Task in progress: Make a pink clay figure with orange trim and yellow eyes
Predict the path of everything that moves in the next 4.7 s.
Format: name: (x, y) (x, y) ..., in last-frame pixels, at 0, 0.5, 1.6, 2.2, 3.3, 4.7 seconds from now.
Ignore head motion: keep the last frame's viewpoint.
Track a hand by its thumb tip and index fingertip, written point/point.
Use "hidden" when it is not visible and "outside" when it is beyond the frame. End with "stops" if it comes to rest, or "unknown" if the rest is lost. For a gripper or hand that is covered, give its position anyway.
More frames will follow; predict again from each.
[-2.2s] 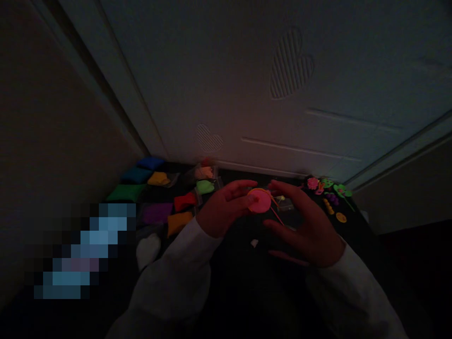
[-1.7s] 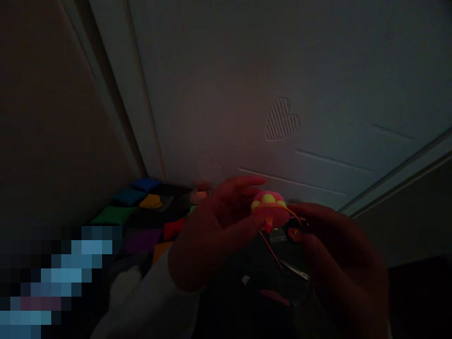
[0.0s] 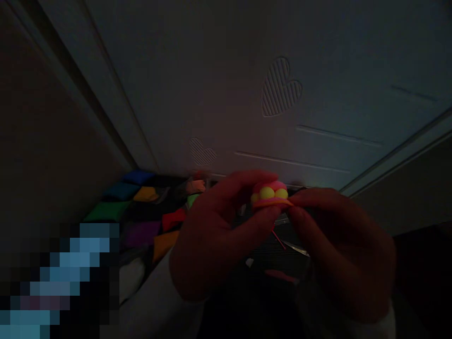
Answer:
pink clay figure with orange trim and yellow balls: (271, 196) (269, 195) (270, 193) (266, 193) stops
left hand: (277, 213)/(275, 179) (274, 209)/(272, 177) (272, 197)/(270, 174) (260, 188)/(261, 168) (259, 183)/(260, 168) (262, 184)/(262, 169)
right hand: (293, 220)/(293, 204) (290, 219)/(290, 200) (290, 209)/(289, 197) (292, 212)/(291, 194) (289, 214)/(285, 193) (290, 209)/(287, 194)

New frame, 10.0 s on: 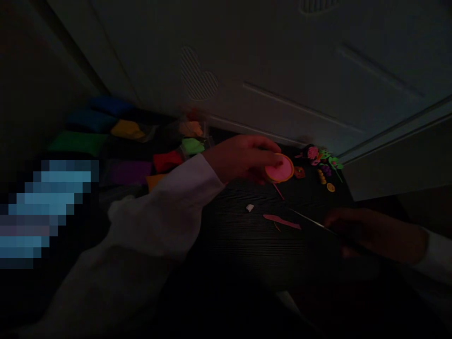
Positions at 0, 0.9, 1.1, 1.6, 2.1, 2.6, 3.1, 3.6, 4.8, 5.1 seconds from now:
pink clay figure with orange trim and yellow balls: (280, 169) (250, 183) (242, 187) (244, 191) (241, 186) (244, 192) (248, 197) (255, 201) (258, 203) (258, 203)
black-handled scissors: (326, 229) (320, 217) stops
left hand: (282, 162)/(284, 155) (251, 179)/(250, 171) (242, 182)/(242, 175) (244, 186)/(244, 178) (240, 182)/(242, 175) (245, 187)/(245, 180) (250, 191)/(250, 190) (250, 194)/(258, 196) (257, 198)/(263, 197) (258, 198)/(262, 198)
right hand: (345, 241)/(332, 223) (278, 232)/(277, 225) (280, 225)/(277, 222) (281, 225)/(281, 219) (280, 223)/(278, 220) (263, 201)/(260, 199) (268, 210)/(263, 202) (266, 212)/(262, 204) (269, 214)/(267, 206) (269, 214)/(267, 206)

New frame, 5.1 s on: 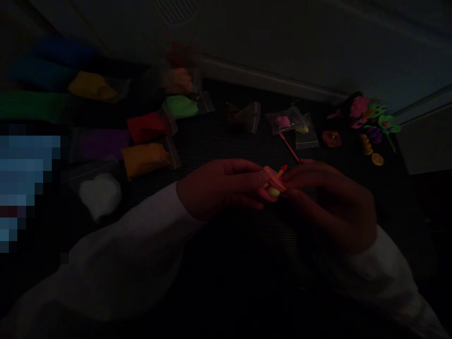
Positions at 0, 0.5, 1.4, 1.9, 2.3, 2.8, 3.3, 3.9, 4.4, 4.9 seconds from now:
left hand: (272, 176)/(279, 175) (269, 179)/(279, 176) (268, 174)/(280, 179) (266, 173)/(279, 182) (272, 183)/(281, 176) (276, 182)/(275, 172) (276, 182)/(276, 167) (273, 189)/(277, 161) (276, 184)/(275, 167) (275, 183)/(275, 168)
right hand: (289, 200)/(287, 189) (292, 198)/(287, 187) (294, 200)/(288, 189) (293, 200)/(289, 188) (292, 200)/(289, 186) (288, 197)/(287, 186) (293, 198)/(303, 174) (278, 209)/(299, 154) (273, 210)/(287, 158) (272, 210)/(285, 159)

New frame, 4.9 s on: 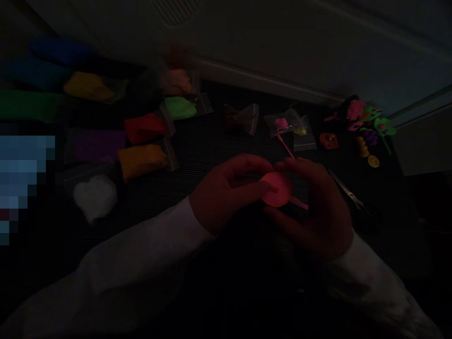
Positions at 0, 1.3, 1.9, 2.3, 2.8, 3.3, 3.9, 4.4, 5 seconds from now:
pink clay figure with orange trim and yellow balls: (275, 189) (272, 183) (271, 179) (269, 178) (267, 181) (269, 183) (268, 186) (268, 183) (267, 180)
left hand: (274, 186)/(274, 171) (271, 183)/(271, 166) (271, 181)/(271, 161) (269, 180)/(266, 153) (266, 177)/(264, 158) (267, 177)/(265, 164) (270, 179)/(266, 162) (268, 176)/(263, 159) (266, 174)/(269, 156)
right hand: (270, 212)/(284, 162) (272, 207)/(288, 160) (274, 202)/(290, 158) (274, 202)/(293, 157) (272, 202)/(283, 164) (271, 203)/(282, 165) (269, 206)/(281, 163) (272, 206)/(286, 167) (274, 202)/(288, 163)

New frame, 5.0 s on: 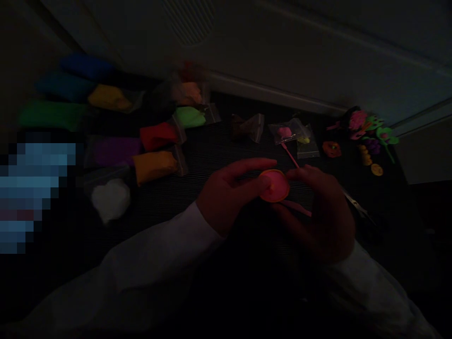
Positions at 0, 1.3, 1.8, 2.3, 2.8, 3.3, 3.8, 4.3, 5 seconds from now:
right hand: (280, 208)/(294, 171) (275, 213)/(290, 172) (273, 213)/(288, 171) (274, 212)/(290, 170) (277, 210)/(294, 169) (278, 209)/(296, 169) (282, 206)/(304, 166) (281, 205)/(301, 166) (281, 208)/(300, 166)

